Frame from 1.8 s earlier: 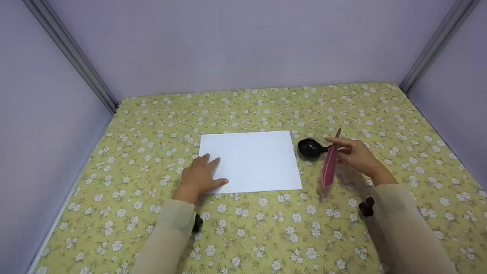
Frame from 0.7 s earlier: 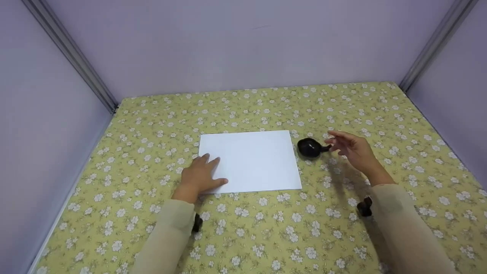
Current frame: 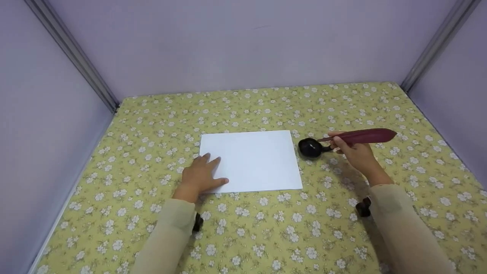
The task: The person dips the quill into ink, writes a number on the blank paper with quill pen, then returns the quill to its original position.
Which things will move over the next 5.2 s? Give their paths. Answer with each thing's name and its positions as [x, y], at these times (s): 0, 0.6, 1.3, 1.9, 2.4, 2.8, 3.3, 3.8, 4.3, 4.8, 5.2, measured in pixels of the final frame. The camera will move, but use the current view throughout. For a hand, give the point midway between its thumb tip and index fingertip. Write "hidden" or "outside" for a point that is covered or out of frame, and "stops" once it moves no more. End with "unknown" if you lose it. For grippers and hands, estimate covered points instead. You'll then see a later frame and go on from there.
pink feather quill pen: [358, 136] [353, 143] [347, 146] [347, 144] [339, 139] [327, 137] [314, 134] [301, 135] [294, 137] [291, 139] [290, 140]
right hand: [331, 136] [327, 141] [323, 147] [324, 145] [316, 139] [305, 136] [294, 132] [284, 134] [278, 138] [276, 141] [274, 144]

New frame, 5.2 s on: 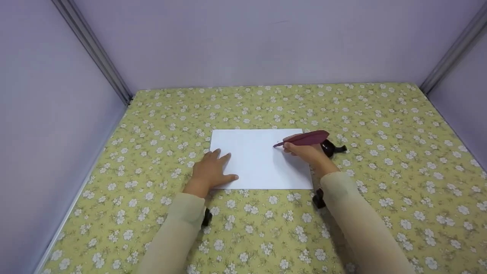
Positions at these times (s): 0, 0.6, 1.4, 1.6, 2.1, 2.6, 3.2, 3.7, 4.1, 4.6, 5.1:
pink feather quill pen: [302, 139] [301, 143] [300, 149] [301, 150] [303, 154] [309, 157] [318, 156] [324, 154] [326, 152] [324, 150] [320, 147]
right hand: [285, 143] [282, 148] [281, 156] [281, 158] [284, 163] [290, 165] [298, 164] [303, 161] [305, 158] [303, 155] [300, 151]

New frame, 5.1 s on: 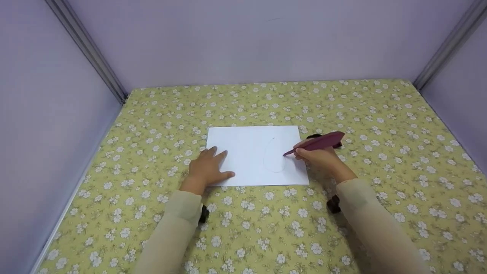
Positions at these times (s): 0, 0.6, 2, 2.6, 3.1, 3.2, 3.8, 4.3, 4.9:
pink feather quill pen: [316, 143] [310, 141] [297, 140] [296, 142] [298, 140] [300, 137] [318, 126] [332, 123] [352, 124]
right hand: [296, 148] [292, 146] [279, 146] [277, 149] [278, 144] [279, 141] [293, 117] [309, 109] [329, 109]

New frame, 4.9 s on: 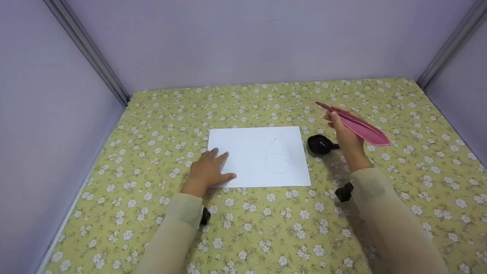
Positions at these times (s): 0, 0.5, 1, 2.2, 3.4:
pink feather quill pen: [354, 124] [367, 129] [375, 134] [350, 153] hidden
right hand: [330, 110] [343, 114] [348, 120] [334, 147] unknown

